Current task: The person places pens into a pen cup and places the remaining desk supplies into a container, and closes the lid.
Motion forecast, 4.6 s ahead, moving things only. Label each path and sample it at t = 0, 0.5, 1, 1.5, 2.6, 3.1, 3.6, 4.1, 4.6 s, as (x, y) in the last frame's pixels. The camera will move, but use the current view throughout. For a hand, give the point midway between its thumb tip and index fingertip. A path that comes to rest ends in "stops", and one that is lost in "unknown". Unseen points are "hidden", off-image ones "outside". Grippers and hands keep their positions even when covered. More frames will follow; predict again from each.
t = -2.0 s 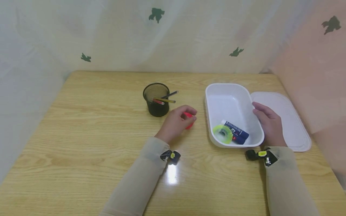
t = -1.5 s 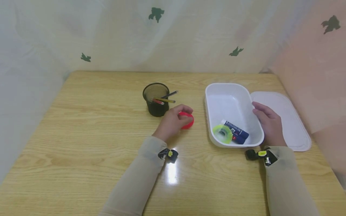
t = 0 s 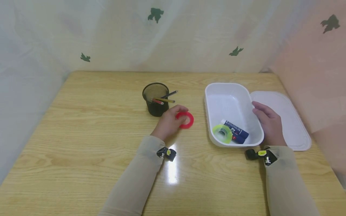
red tape roll: (185, 120) (185, 120) (184, 121) (183, 124) (185, 124) (189, 123) (190, 121) (191, 120) (193, 117)

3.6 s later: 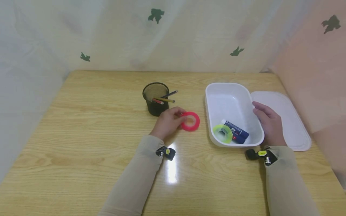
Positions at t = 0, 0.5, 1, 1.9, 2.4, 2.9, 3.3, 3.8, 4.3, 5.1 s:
red tape roll: (190, 121) (191, 120) (193, 117) (196, 113) (200, 113) (202, 113) (205, 114) (207, 115) (210, 117) (214, 120)
left hand: (187, 116) (188, 115) (189, 112) (192, 112) (194, 113) (196, 114) (198, 115) (200, 117) (203, 119) (207, 124)

